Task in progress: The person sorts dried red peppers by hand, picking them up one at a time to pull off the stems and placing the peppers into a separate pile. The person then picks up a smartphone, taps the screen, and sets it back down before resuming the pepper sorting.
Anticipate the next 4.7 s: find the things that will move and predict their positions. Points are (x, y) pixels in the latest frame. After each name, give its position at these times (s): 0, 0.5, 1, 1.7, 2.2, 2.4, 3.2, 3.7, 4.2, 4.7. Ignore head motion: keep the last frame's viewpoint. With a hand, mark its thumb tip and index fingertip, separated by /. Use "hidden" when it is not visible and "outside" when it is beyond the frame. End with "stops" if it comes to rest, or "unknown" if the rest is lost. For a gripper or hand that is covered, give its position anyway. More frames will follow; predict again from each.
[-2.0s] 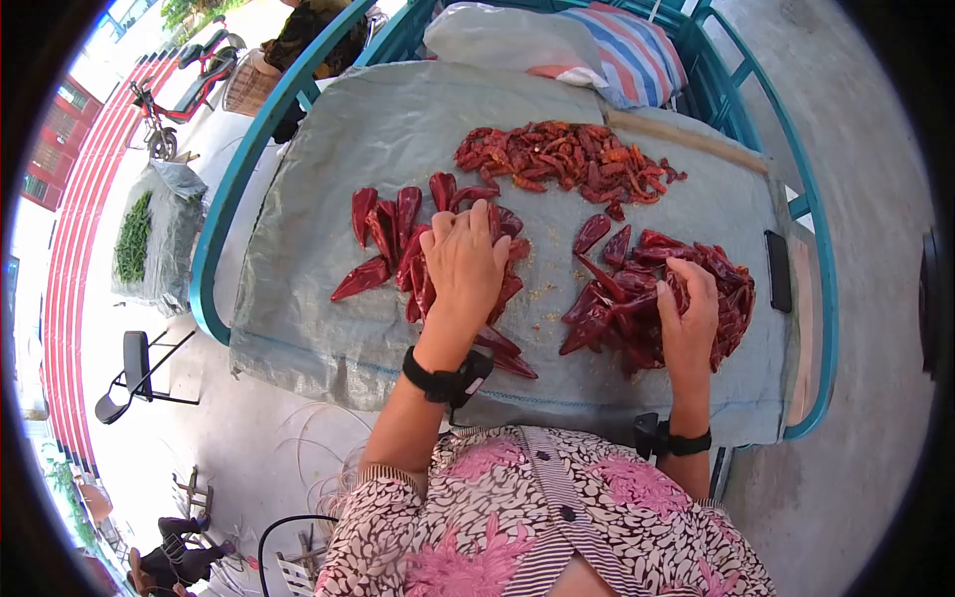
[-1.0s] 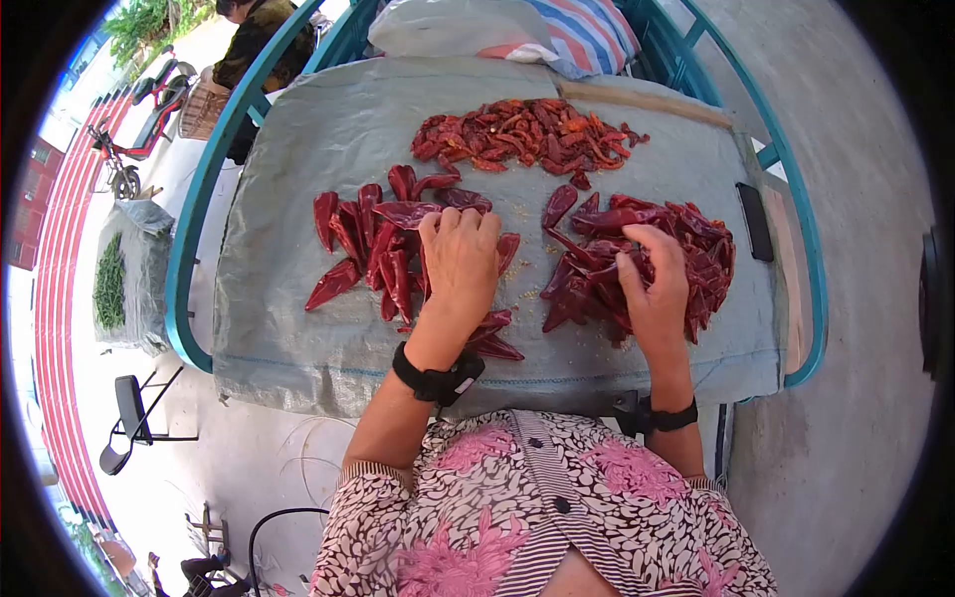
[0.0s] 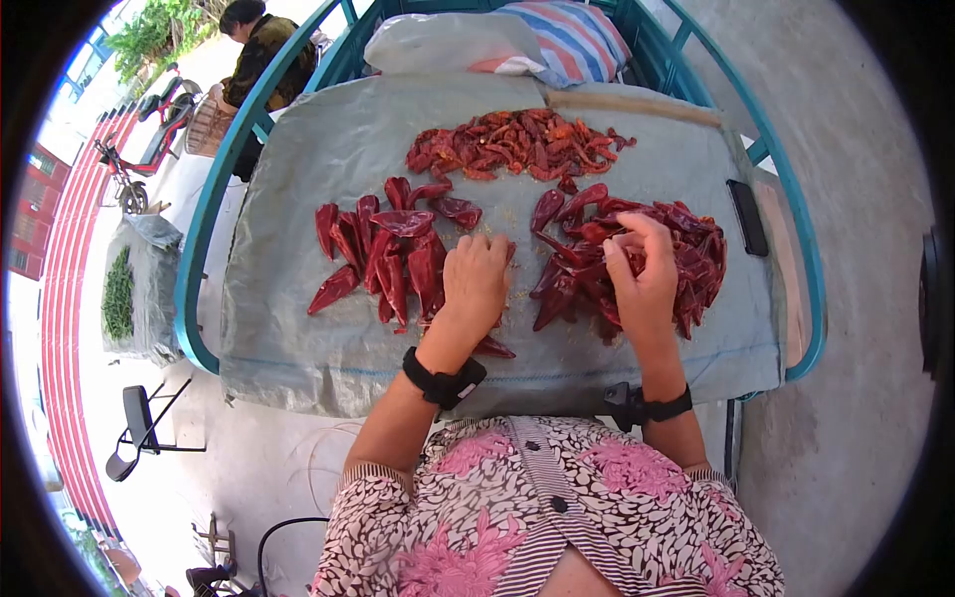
slender dried red pepper: (495, 348) (495, 348) (495, 348) (495, 348) (495, 348) (495, 348) (495, 348) (495, 348) (524, 299) hidden
wrinkled dried red pepper: (485, 319) (485, 319) (485, 319) (482, 318) (502, 291) (505, 289) (543, 224) (552, 221) hidden hidden
long dried red pepper: hidden hidden hidden hidden hidden hidden (449, 285) (517, 271) (550, 237) (550, 237)
oval purplish dried pepper: (458, 212) (451, 207) (509, 217) (555, 231) hidden hidden hidden hidden hidden hidden
left hand: (502, 269)/(501, 240) (494, 232)/(498, 213) (502, 228)/(512, 198) (465, 343)/(471, 307) (493, 314)/(498, 281) (503, 313)/(497, 278) (431, 276)/(440, 274) (507, 305)/(496, 276) (512, 314)/(514, 293) (447, 297)/(434, 263)
right hand: (610, 246)/(620, 219) (615, 260)/(618, 232) (602, 261)/(604, 231) (577, 242)/(580, 208) (529, 304)/(517, 260) (530, 301)/(517, 255) (558, 257)/(552, 212) (552, 274)/(547, 250) (537, 299)/(531, 270) (593, 242)/(594, 224)

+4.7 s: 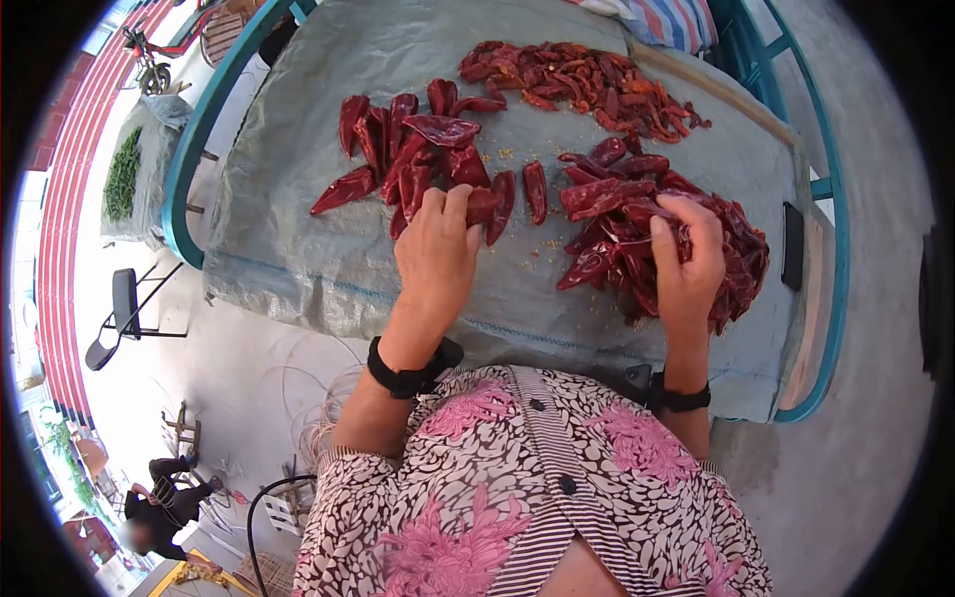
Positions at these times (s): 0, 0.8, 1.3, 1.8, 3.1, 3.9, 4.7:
glossy dried red pepper: (477, 206) (657, 191) hidden hidden hidden hidden hidden
dark dried red pepper: (501, 203) (501, 191) (548, 210) hidden hidden hidden hidden
left hand: (472, 229)/(468, 188) (505, 233)/(508, 215) (520, 237)/(530, 228) (492, 215)/(484, 183) (471, 237)/(450, 213) (476, 211)/(472, 186) (445, 204)/(425, 171)
right hand: (657, 220)/(665, 201) (668, 204)/(672, 190) (601, 229)/(598, 203) (609, 216)/(613, 192) (574, 226)/(565, 204) (597, 208)/(604, 179) (592, 215)/(589, 193)

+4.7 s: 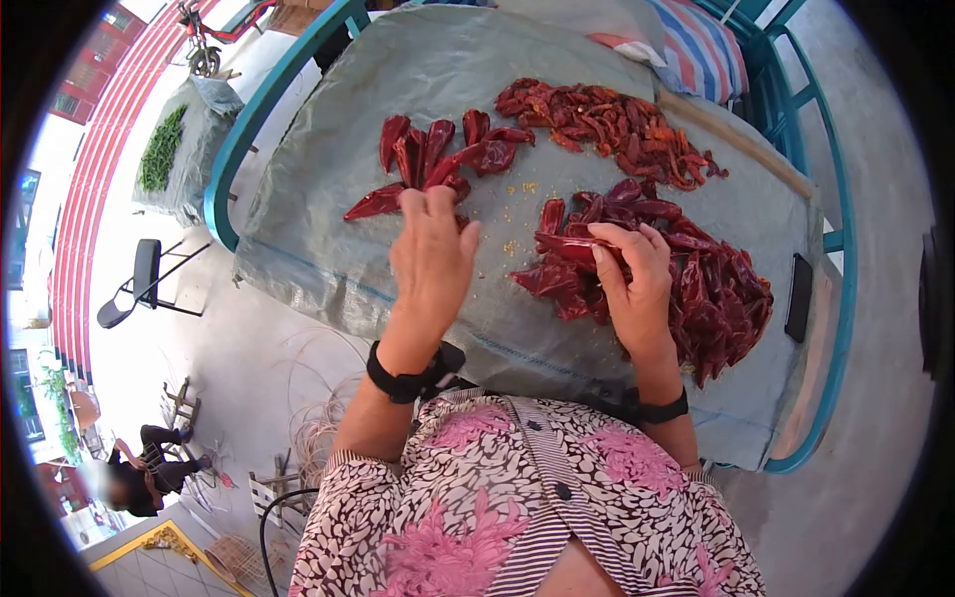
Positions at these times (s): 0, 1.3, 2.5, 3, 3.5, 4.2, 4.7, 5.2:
stubby dried red pepper: (476, 127) (476, 127) (476, 127) (476, 127) (476, 127) (462, 126) (524, 167) (527, 214)
broad dark dried pepper: (494, 157) (494, 157) (499, 158) (539, 211) (557, 199) hidden hidden hidden
smooth dried red pepper: hidden (386, 170) (386, 170) (386, 170) (386, 170) (386, 170) (386, 170) (427, 169)
left hand: (467, 225)/(453, 194) (489, 261)/(494, 230) (478, 185)/(479, 168) (484, 212)/(504, 201) (489, 172)/(493, 161) (492, 195)/(495, 166) (501, 215)/(510, 181) (434, 212)/(431, 182)
right hand: (596, 249)/(595, 229) (495, 260)/(503, 223) (569, 221)/(584, 184) (567, 212)/(563, 187) (579, 218)/(588, 192) (567, 222)/(575, 190) (572, 214)/(593, 177) (563, 215)/(578, 187)

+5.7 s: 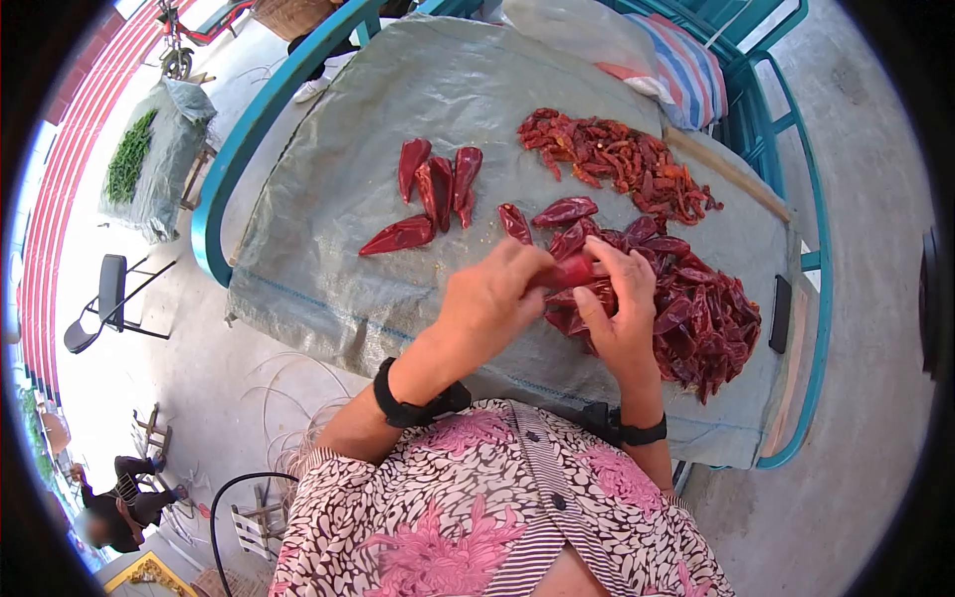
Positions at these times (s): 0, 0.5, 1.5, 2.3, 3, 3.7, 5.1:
tapered dried red pepper: (398, 234) (420, 230) (558, 250) (558, 250) hidden hidden hidden
long purplish dried pepper: (466, 173) (466, 173) (466, 173) (466, 173) (470, 165) (508, 232) hidden
smooth dried red pepper: (569, 270) (588, 268) hidden hidden hidden hidden hidden
pointed dried red pepper: (439, 190) (439, 190) (435, 172) (503, 285) stops
left hand: (534, 290)/(543, 259) (409, 251)/(412, 217) (452, 212)/(436, 192) (498, 267)/(504, 243) (502, 222)/(489, 185) (478, 224)/(484, 206) (500, 229)/(489, 209)
right hand: (577, 291)/(588, 249) (628, 269)/(637, 244) (580, 278)/(586, 247) (593, 276)/(611, 233) (593, 264)/(600, 239) (593, 265)/(602, 236) (579, 275)/(591, 236)

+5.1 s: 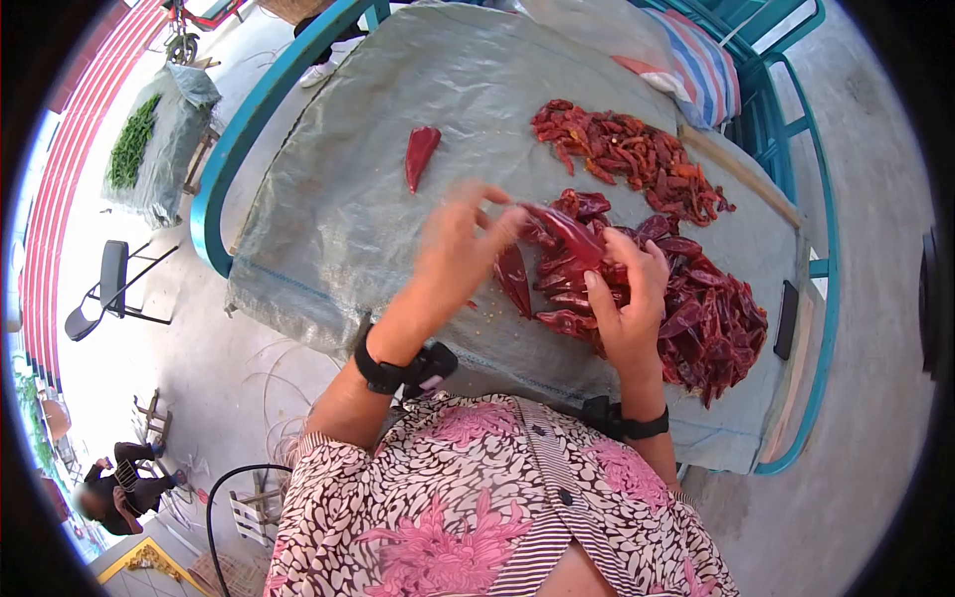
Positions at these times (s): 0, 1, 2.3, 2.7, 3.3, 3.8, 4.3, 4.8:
conical dried red pepper: (421, 154) (585, 273) (444, 167) stops
curved dried red pepper: hidden hidden (539, 218) (463, 185) (412, 168) stops
plump dried red pepper: hidden hidden hidden hidden hidden hidden (552, 275) (448, 207)
left hand: (513, 224)/(502, 203) (550, 295)/(559, 287) (525, 244)/(528, 220) (451, 207)/(443, 187) (525, 265)/(544, 235) (545, 250)/(550, 225) (554, 283)/(556, 244) (449, 219)/(430, 194)
right hand: (592, 274)/(607, 236) (587, 279)/(599, 243) (603, 279)/(610, 250) (592, 278)/(594, 253) (592, 279)/(594, 253) (594, 285)/(604, 253) (573, 294)/(576, 258) (519, 313)/(524, 269)

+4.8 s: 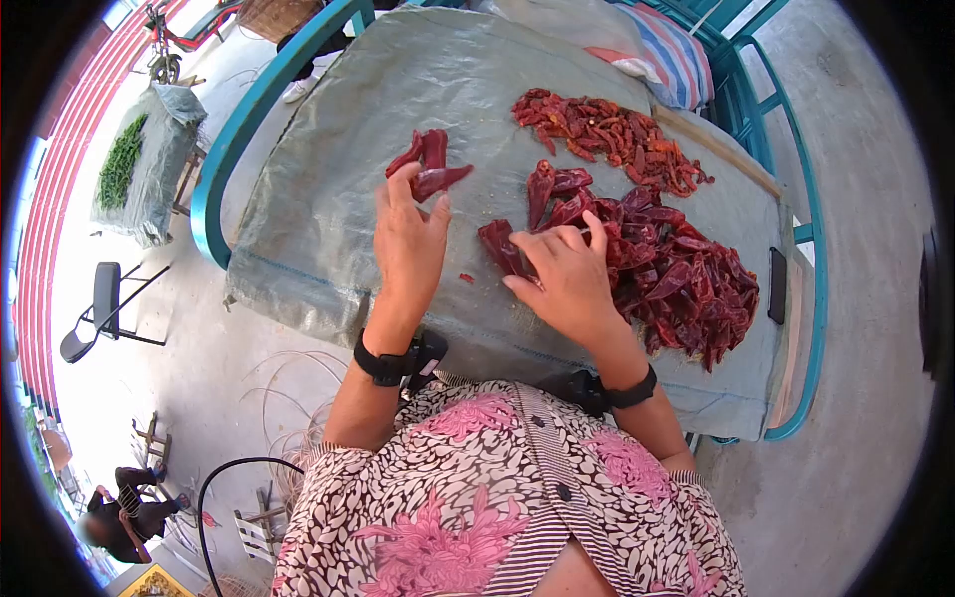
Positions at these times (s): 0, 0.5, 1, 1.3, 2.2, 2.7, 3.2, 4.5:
pointed dried red pepper: (504, 249) (509, 225) (499, 185) (483, 196) stops
plump dried red pepper: (439, 179) (409, 178) stops
flat dried red pepper: (540, 191) (540, 191) (541, 186) (530, 182) (478, 145) (461, 135) stops
shiny wide dried pepper: (570, 181) (570, 181) hidden hidden (544, 189) (558, 162) (551, 167) (549, 176)
left hand: (440, 194)/(421, 171) (507, 212)/(500, 194) (488, 152)/(483, 138) (482, 155)/(478, 124) (475, 145)/(469, 126) (512, 182)/(511, 145) (522, 183)/(526, 149) (538, 212)/(539, 182)
right hand: (513, 282)/(515, 236) (530, 249)/(526, 214) (550, 202)/(558, 167) (532, 203)/(536, 163) (550, 193)/(542, 166) (555, 164)/(557, 148) (573, 169)/(569, 158) (556, 195)/(558, 178)

